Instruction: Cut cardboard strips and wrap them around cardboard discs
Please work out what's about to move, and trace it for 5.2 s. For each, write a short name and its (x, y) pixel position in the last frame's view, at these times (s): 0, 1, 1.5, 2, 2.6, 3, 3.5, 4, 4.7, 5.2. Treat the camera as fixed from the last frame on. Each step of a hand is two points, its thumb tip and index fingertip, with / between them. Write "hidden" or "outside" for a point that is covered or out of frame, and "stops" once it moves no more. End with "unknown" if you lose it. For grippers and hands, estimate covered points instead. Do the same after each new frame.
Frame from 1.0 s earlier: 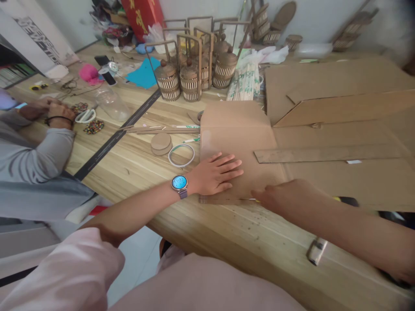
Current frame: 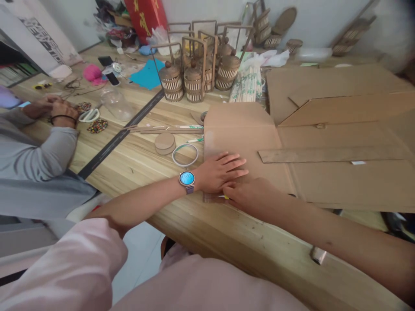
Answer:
large cardboard sheet with raised flap: (289, 155) (289, 155) (289, 155) (289, 155) (289, 155) (289, 155) (289, 155) (289, 155) (289, 155) (275, 157)
yellow and black utility knife: (261, 196) (264, 195) (287, 197) (256, 197) (253, 199) (270, 199) (256, 198) (254, 198) (285, 202) (258, 195)
long flat ruler strip: (334, 155) (334, 155) (334, 155) (334, 155) (334, 155) (334, 155) (334, 155) (334, 155) (334, 155) (320, 160)
left hand: (235, 185)/(244, 173) (230, 187)/(248, 175) (236, 187)/(248, 175) (235, 184)/(248, 174) (234, 184)/(248, 174) (237, 186)/(248, 176) (234, 184)/(248, 174) (232, 186)/(248, 175) (220, 165)/(223, 156) (192, 161)/(193, 149)
right hand: (232, 197)/(232, 196) (224, 198)/(221, 192) (266, 196)/(254, 200) (227, 197)/(227, 197) (230, 196)/(227, 199) (246, 194)/(240, 198) (235, 196)/(232, 199) (234, 195)/(231, 199) (253, 199)/(253, 202) (230, 190)/(232, 192)

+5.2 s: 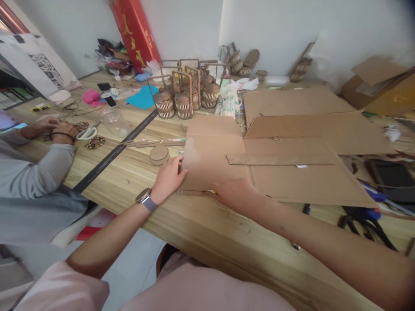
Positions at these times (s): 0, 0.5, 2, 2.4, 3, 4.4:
yellow and black utility knife: (243, 194) (233, 191) (275, 193) (294, 196) (309, 201) (313, 201)
left hand: (184, 169)/(185, 158) (164, 171)/(175, 163) (229, 176)/(231, 162) (233, 179)/(234, 165) stops
right hand: (218, 193)/(221, 195) (213, 190)/(216, 193) (254, 193)/(250, 196) (263, 195)/(264, 198) (275, 198)/(271, 198) (277, 199)/(273, 200)

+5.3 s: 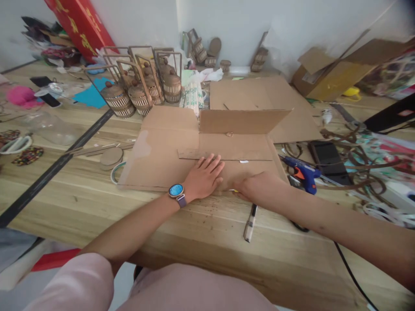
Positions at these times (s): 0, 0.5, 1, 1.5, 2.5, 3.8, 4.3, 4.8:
yellow and black utility knife: (265, 192) (270, 191) (293, 192) (288, 195) (292, 194) (346, 206) (349, 205) (329, 202)
black pen with clear cap: (251, 219) (251, 219) (251, 219) (254, 214) (246, 240) stops
right hand: (239, 190)/(239, 191) (243, 192)/(243, 192) (260, 191)/(258, 193) (255, 191)/(256, 191) (257, 191)/(254, 192) (304, 200)/(308, 203) (315, 194)/(319, 194) (294, 187)/(297, 182)

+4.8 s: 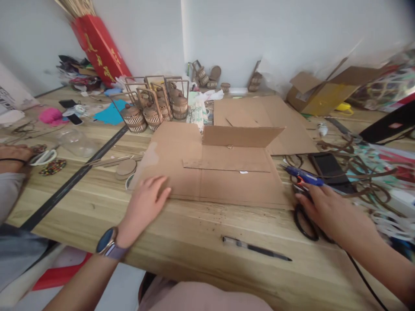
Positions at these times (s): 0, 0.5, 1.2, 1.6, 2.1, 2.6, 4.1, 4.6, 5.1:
large cardboard sheet with raised flap: (202, 165) (200, 164) (200, 162) (197, 160) (200, 156) (200, 156) (195, 158) (191, 165) (192, 165)
black pen with clear cap: (255, 249) (255, 249) (255, 249) (255, 249) (255, 249) (255, 249) (255, 249) (255, 249) (271, 242)
long flat ruler strip: (226, 166) (226, 165) (227, 159) (224, 159) (226, 157) (226, 156) (219, 159) (215, 167) (217, 167)
left hand: (168, 188)/(167, 178) (138, 182)/(133, 178) (134, 186)/(132, 173) (134, 188)/(132, 173) (138, 184)/(132, 168) unknown
right hand: (298, 195)/(300, 191) (281, 193)/(282, 188) (281, 198)/(284, 197) (280, 198)/(286, 201) (280, 182)/(282, 184) (274, 185)/(283, 189) (262, 192)/(268, 192) (278, 232)/(275, 222) (285, 255)/(277, 247)

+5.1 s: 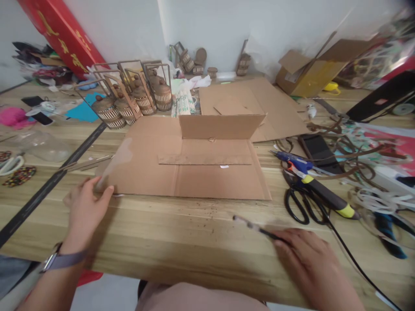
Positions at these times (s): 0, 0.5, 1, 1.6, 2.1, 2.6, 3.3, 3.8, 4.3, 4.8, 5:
large cardboard sheet with raised flap: (180, 160) (185, 161) (185, 161) (185, 161) (185, 161) (185, 161) (185, 161) (183, 168) stops
yellow and black utility knife: (327, 195) (327, 195) (321, 190) outside (340, 254) (337, 274) (319, 254) (312, 252) (311, 245) (311, 245) (309, 248)
black pen with clear cap: (263, 231) (286, 233) (291, 234) (297, 219) (273, 172) stops
long flat ruler strip: (205, 160) (213, 162) (213, 162) (213, 162) (213, 162) (213, 162) (213, 162) (209, 172) (204, 170) stops
left hand: (111, 185)/(104, 179) (163, 183)/(161, 175) (216, 203)/(220, 197) (274, 224)/(271, 226) (270, 183)/(265, 185) (281, 203)/(268, 200) (275, 202)/(275, 206) (234, 239)/(252, 217) (244, 222)/(257, 210) stops
right hand: (277, 243)/(269, 234) (299, 246)/(293, 241) (315, 193)/(315, 186) outside/(403, 256) (336, 255)/(316, 242) (332, 265)/(317, 280) (315, 260)/(298, 235) (314, 259)/(294, 233) (310, 251)/(302, 229) (312, 253)/(300, 231) (310, 256)/(300, 233)

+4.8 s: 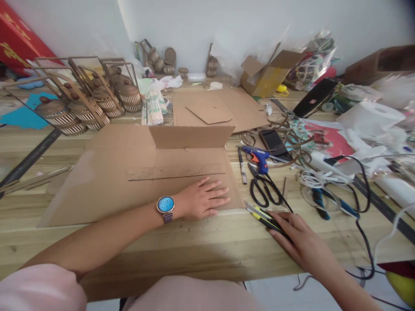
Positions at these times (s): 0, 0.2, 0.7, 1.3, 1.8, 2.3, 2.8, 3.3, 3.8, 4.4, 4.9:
large cardboard sheet with raised flap: (153, 173) (153, 173) (154, 174) (154, 175) (154, 175) (154, 175) (155, 177) (156, 178) (156, 178) (163, 176) (163, 177)
yellow and black utility knife: (270, 223) (269, 226) (268, 220) (266, 222) (265, 226) (258, 226) (257, 212) (248, 223) (240, 220) (247, 205) (231, 215)
long flat ruler strip: (177, 172) (177, 172) (178, 171) (177, 172) (177, 172) (177, 172) (178, 171) (179, 171) (179, 171) (186, 165) (186, 165)
left hand: (217, 213)/(229, 201) (217, 213)/(228, 200) (200, 204)/(210, 188) (199, 202)/(209, 189) (200, 201)/(209, 188) (200, 200)/(209, 188) (207, 196)/(214, 183) unknown
right hand: (272, 230)/(264, 213) (270, 233)/(263, 215) (268, 227)/(265, 211) (268, 232)/(266, 216) (264, 232)/(264, 215) (256, 235)/(257, 217) (255, 220)/(257, 206) (248, 228)/(248, 212) (239, 228)/(239, 211) (245, 211)/(244, 198) (232, 225)/(230, 208)

